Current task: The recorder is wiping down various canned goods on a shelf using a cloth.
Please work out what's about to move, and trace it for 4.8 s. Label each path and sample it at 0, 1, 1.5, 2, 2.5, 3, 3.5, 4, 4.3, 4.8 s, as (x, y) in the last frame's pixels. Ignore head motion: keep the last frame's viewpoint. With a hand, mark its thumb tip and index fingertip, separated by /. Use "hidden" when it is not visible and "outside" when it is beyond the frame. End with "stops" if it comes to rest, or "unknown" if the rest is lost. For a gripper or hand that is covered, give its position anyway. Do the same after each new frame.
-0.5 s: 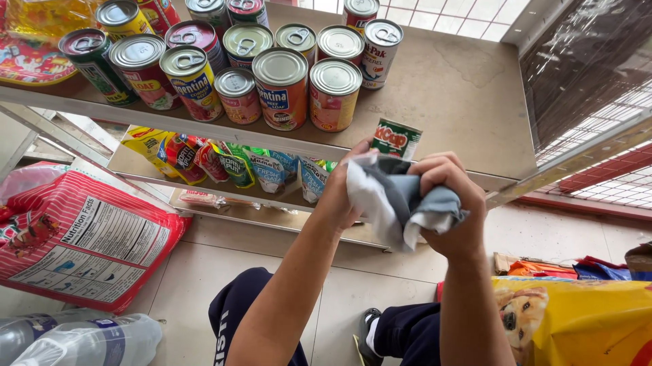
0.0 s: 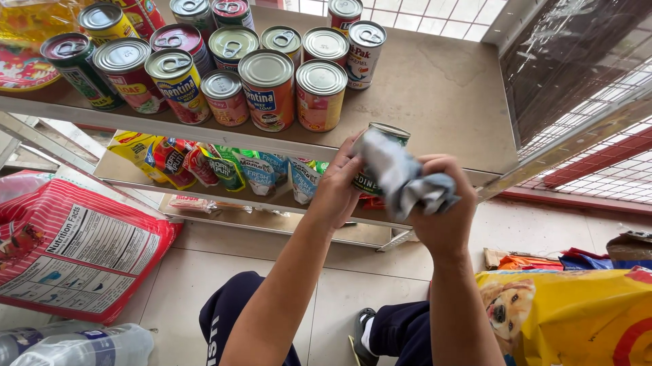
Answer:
green Gold Cup sardine can: (381, 158) (380, 142) (376, 151) (383, 157) (402, 98) outside outside outside hidden hidden
grey and white cloth: (404, 181) (393, 179) (418, 159) (466, 155) (390, 203) (342, 235) (345, 237) (342, 239) (340, 244) (340, 247)
left hand: (362, 153)/(371, 131) (351, 140)/(373, 140) (364, 148)/(380, 131) (364, 149)/(382, 137) (423, 147)/(405, 64) outside outside outside (126, 78)/(86, 47) (95, 83)/(39, 34)
right hand: (412, 186)/(425, 183) (400, 180)/(415, 182) (426, 157)/(440, 168) (460, 161)/(474, 168) (397, 217)/(413, 198) (364, 243)/(360, 228) (363, 246)/(361, 229) (362, 246)/(360, 231) (360, 248)/(359, 238) (358, 251)/(359, 238)

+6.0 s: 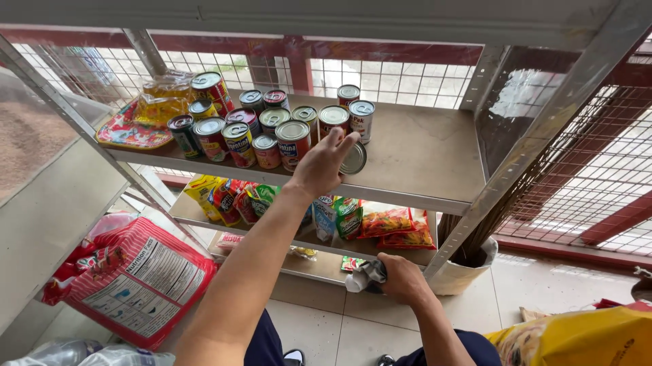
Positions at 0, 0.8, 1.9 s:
grey and white cloth: (366, 276) (369, 221) (369, 226)
orange and yellow labeled can: (348, 158) hidden (349, 209)
left hand: (340, 174)/(354, 131) (362, 212)/(363, 189) (331, 200)/(349, 201)
right hand: (383, 281)/(380, 269) (370, 255)/(370, 222) (386, 245)/(373, 224)

